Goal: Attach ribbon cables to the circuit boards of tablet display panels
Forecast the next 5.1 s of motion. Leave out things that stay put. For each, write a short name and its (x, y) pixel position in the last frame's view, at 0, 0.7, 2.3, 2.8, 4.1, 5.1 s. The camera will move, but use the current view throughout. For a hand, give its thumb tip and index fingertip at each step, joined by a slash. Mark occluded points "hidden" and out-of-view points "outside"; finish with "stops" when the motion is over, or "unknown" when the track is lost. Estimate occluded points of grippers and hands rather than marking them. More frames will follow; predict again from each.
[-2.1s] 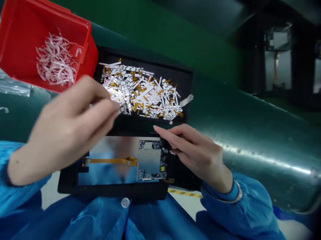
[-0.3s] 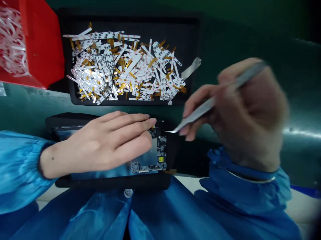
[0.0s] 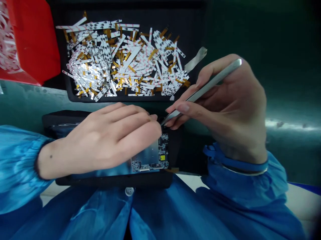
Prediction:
metal tweezers: (203, 90) (204, 93) hidden (170, 194) (165, 190) (170, 182)
tablet display panel on black foam pad: (114, 150) (114, 146) (109, 150) (110, 145) (109, 143) (111, 141)
small white ribbon cable with orange tab: hidden (149, 121) (151, 131) stops
left hand: (148, 135)/(156, 129) (132, 146)/(145, 135) (145, 168)/(141, 164) (146, 168)/(140, 162) (143, 173)/(148, 166) (143, 175)/(148, 170)
right hand: (173, 108)/(203, 87) (177, 106)/(212, 88) unknown

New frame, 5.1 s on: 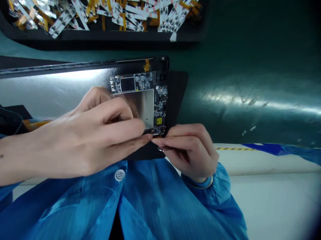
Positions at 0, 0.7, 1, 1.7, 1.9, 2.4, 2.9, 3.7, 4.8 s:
metal tweezers: (167, 149) (280, 107) hidden hidden hidden hidden hidden hidden (184, 43)
tablet display panel on black foam pad: (88, 107) (89, 113) (166, 26) hidden hidden hidden hidden hidden hidden
tablet display panel on black foam pad: hidden hidden outside hidden hidden hidden (84, 101) (96, 124) (96, 124)
right hand: (158, 141)/(160, 143) (262, 114)/(268, 97) unknown

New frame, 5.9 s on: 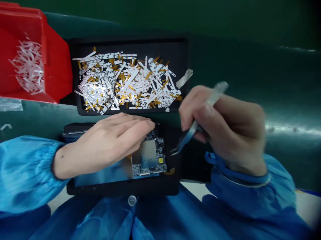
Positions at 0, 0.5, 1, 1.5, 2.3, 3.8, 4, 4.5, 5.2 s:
metal tweezers: (198, 122) (184, 101) (186, 101) (197, 101) (193, 184) (170, 188) (170, 188) (161, 192) (157, 187)
tablet display panel on black foam pad: (120, 160) (123, 159) (123, 158) (119, 155) (113, 146) (111, 145) stops
left hand: (142, 137)/(153, 126) (149, 135)/(159, 125) (137, 138)/(148, 130) (136, 143)/(151, 138) (159, 165)/(157, 162) (156, 167)/(152, 160) (156, 165)/(152, 159) (155, 164)/(152, 163) (153, 165)/(152, 164)
right hand: (194, 100)/(185, 125) (161, 115)/(174, 103) (163, 114)/(178, 103) (167, 114)/(181, 111) (172, 176)/(176, 175) (168, 180)/(166, 178) (168, 182)/(166, 178) (165, 185)/(157, 184) (163, 185)/(156, 181)

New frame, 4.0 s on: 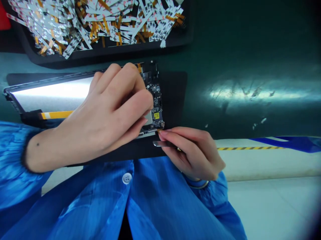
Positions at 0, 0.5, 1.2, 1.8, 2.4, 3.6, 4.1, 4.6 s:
metal tweezers: (167, 145) (156, 151) (151, 146) (155, 144) (156, 145) (215, 111) (251, 92) outside
left hand: (147, 115)/(141, 112) (146, 117)/(141, 116) (144, 118)/(142, 117) (139, 118)/(142, 129) (135, 121)/(142, 133) unknown
right hand: (164, 140)/(161, 134) (161, 144)/(152, 144) (158, 145)/(150, 140) (157, 141)/(154, 137) (160, 140)/(156, 136) (200, 115)/(198, 115) (250, 90)/(223, 98) (319, 95)/(281, 99)

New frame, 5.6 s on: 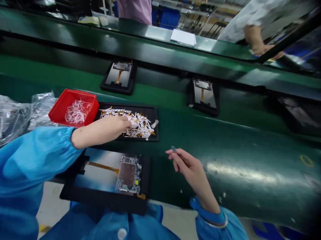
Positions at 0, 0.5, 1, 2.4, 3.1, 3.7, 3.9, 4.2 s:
metal tweezers: (178, 155) hidden hidden (147, 151) (143, 155) (157, 142) (154, 141) (154, 141)
small white ribbon cable with orange tab: hidden (136, 130) (140, 133) (134, 153) (134, 154) hidden hidden hidden
left hand: (132, 131)/(135, 135) (132, 128)/(132, 131) (138, 132)/(135, 134) (78, 112)/(69, 118) (123, 155)/(131, 152) (129, 163)/(138, 160) stops
right hand: (172, 153)/(167, 153) (142, 133)/(139, 132) (143, 132)/(140, 132) (138, 151)/(137, 152) (139, 155)/(136, 156) (154, 138)/(154, 145) (143, 147)/(151, 143) (142, 147)/(150, 144)

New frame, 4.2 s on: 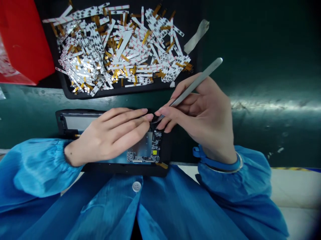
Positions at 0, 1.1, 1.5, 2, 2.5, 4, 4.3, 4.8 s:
metal tweezers: (190, 91) (191, 92) (196, 93) (276, 143) (170, 181) (151, 178) (157, 174) (152, 179)
tablet display panel on black foam pad: (113, 140) (113, 140) (113, 140) (111, 137) (111, 132) stops
left hand: (137, 136)/(153, 132) (133, 140)/(149, 129) (133, 142)/(146, 128) (130, 145)/(147, 132) (153, 162)/(152, 153) (142, 155)/(142, 150) stops
right hand: (159, 109)/(176, 99) (158, 111)/(179, 99) (155, 114)/(173, 105) (222, 143)/(200, 155) (159, 169)/(159, 171) (151, 168)/(150, 174) (154, 169)/(150, 168) (150, 171)/(151, 169)

